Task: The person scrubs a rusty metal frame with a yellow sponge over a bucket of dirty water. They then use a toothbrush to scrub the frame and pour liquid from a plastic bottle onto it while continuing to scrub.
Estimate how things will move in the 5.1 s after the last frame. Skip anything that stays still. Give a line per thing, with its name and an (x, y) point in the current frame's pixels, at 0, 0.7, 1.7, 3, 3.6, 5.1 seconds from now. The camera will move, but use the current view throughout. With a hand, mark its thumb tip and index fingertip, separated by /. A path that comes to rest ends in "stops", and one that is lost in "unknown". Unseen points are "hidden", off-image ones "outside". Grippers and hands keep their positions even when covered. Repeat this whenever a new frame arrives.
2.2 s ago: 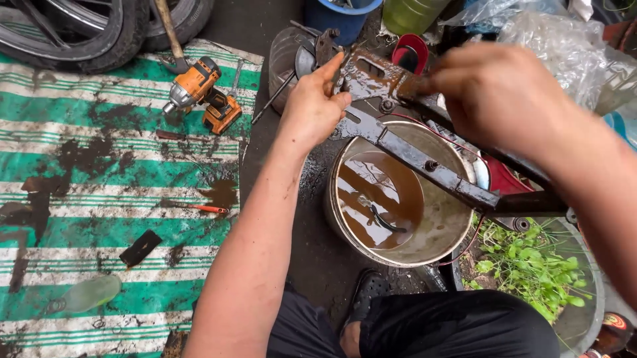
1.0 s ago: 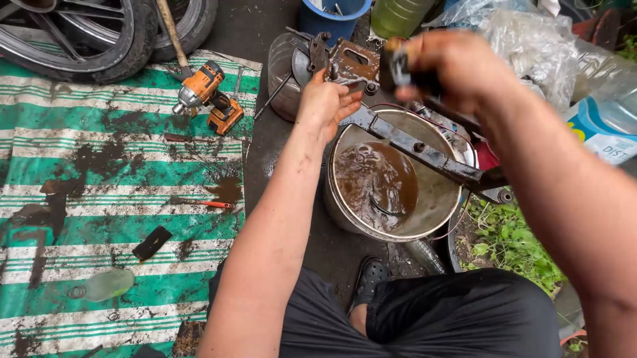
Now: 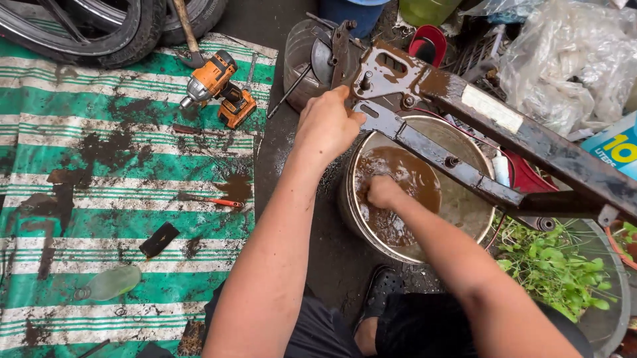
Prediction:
rusty metal swingarm frame: (508, 134) (497, 132) (477, 118) hidden (456, 111) (456, 111)
dirty yellow sponge: (364, 191) (429, 66) (421, 214) (412, 209) (393, 207) hidden
left hand: (358, 116)/(346, 95) (362, 102)/(360, 69) (375, 128)/(380, 109) unknown
right hand: (369, 196)/(365, 195) (448, 66)/(423, 53) (441, 218)/(428, 220) (427, 228)/(426, 231) (418, 212)/(411, 208) (416, 203)/(406, 189)

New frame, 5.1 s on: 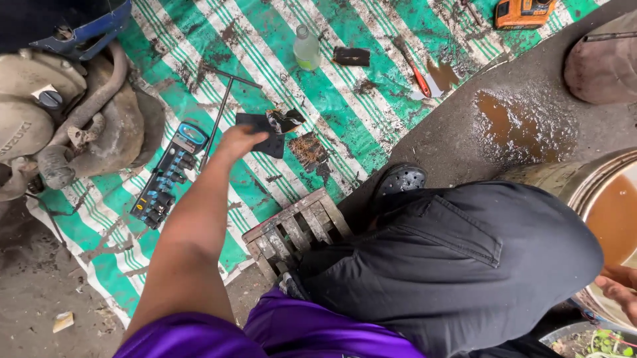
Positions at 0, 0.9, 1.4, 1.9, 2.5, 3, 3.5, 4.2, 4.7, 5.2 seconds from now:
orange-handled brush: (414, 70) (414, 70) (402, 83) (517, 93) (516, 224) (535, 235) (533, 233) (531, 230) (529, 222) hidden
left hand: (265, 138)/(256, 135) (390, 106)/(384, 112) (416, 89)/(412, 98) (531, 109)/(520, 116) (564, 230)/(553, 222) (556, 225)/(540, 221) (569, 208)/(552, 214) (554, 227)/(540, 222) (558, 207)/(535, 205) (557, 214)/(540, 211)
right hand: (594, 282)/(592, 264) (595, 298)/(597, 288) (583, 296)/(588, 295) outside/(636, 295) (582, 280)/(578, 285) (568, 257)/(559, 263) (561, 260)/(549, 268) (554, 257)/(546, 262) (556, 251)/(567, 245) (571, 264)/(563, 269)

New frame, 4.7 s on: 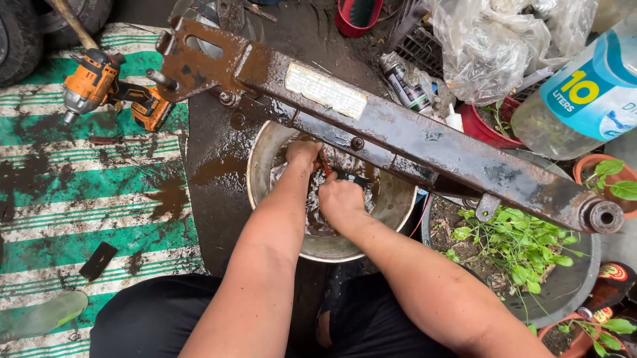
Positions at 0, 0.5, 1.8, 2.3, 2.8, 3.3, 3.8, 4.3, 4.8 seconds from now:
orange-handled brush: (325, 167) hidden (339, 168) (341, 166) (343, 163) (346, 166) (350, 169) stops
left hand: (321, 144)/(313, 156) (321, 154)/(316, 160) (330, 146)/(325, 155) (326, 147)/(323, 153) (340, 147)/(343, 151) (333, 149)/(333, 150) (325, 141)/(334, 147) (346, 146)/(345, 151) (315, 150)/(318, 155)
right hand: (333, 191)/(337, 176) (354, 181)/(359, 184) (348, 191)/(350, 168) (349, 194)/(354, 170) (344, 204)/(348, 172) (345, 173)/(352, 168) (348, 175)/(349, 174) (360, 180)/(361, 177) (366, 182)/(370, 178)

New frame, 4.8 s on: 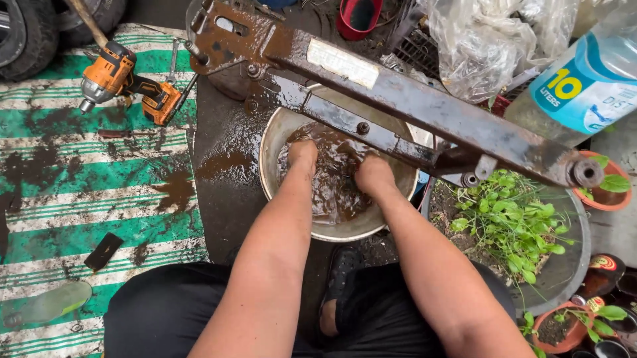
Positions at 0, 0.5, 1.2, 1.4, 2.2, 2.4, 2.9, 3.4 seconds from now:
orange-handled brush: (346, 160) (342, 159) (342, 164) (342, 158) (341, 161) (340, 159) (346, 166) (359, 167)
left hand: (310, 144)/(314, 150) (335, 142)/(335, 149) (323, 140)/(330, 147) (329, 131)/(331, 135) (320, 132)/(317, 139) (318, 132)/(317, 140) (327, 143)/(331, 153) (342, 148)/(332, 150)
right hand: (360, 173)/(364, 170) (346, 172)/(343, 165) (349, 170)/(345, 163) (352, 169)/(348, 162) (349, 175)/(350, 169) (347, 176)/(349, 172) (354, 182)/(354, 184) (366, 191)/(369, 189)

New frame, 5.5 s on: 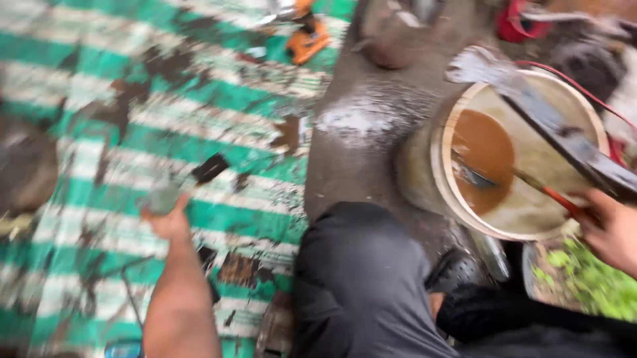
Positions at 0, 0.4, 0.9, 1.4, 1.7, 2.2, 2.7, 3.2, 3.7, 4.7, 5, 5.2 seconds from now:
rusty metal swingarm frame: (577, 80) (577, 80) (577, 80) (577, 80) (577, 80) (577, 80) (577, 80) (577, 80) (574, 86) (572, 66) (571, 76) (571, 76)
orange-handled brush: (552, 195) (563, 225) (556, 219) outside outside outside (548, 232) outside outside outside outside outside
small clear plastic bottle: (162, 197) (190, 206) (338, 109) (601, 82) outside outside outside outside outside outside outside outside
left hand: (185, 189)/(139, 198) (196, 197)/(164, 201) (326, 124)/(303, 84) (522, 115)/(557, 42) (565, 93)/outside outside (625, 51)/outside (617, 72)/outside outside (567, 72)/outside (594, 60)/outside (635, 53)/outside
right hand: (578, 221)/(574, 197) (584, 253)/(571, 225) (590, 251)/(561, 221) outside outside outside (547, 226)/(546, 219) outside outside outside outside outside

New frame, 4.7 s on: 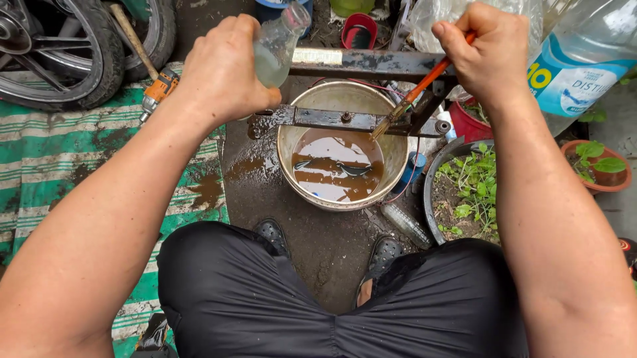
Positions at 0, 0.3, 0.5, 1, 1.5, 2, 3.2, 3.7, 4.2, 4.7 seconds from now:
orange-handled brush: (423, 85) (469, 84) (508, 67) (495, 59) (487, 70) (498, 61) (494, 61) (492, 60) (472, 64) (441, 65)
small clear plastic bottle: (276, 48) (301, 38) (329, 34) (375, 29) (384, 33) (392, 33) (396, 30) (381, 26) (331, 59) (339, 164)
left hand: (271, 94)/(250, 34) (278, 82)/(267, 33) (299, 68)/(301, 22) (336, 51)/(352, 14) (342, 58)/(364, 20) (349, 58)/(367, 25) (361, 54)/(371, 23) (350, 63)/(355, 20) (334, 104)/(318, 42) (334, 190)/(334, 142)
right hand: (441, 24)/(458, 44) (513, 48)/(522, 65) (604, 37)/(567, 55) (550, 52)/(539, 58) (542, 56)/(530, 60) (564, 50)/(538, 55) (564, 51)/(535, 56) (558, 47)/(533, 50) (522, 59)/(512, 52) (491, 71)/(474, 51)

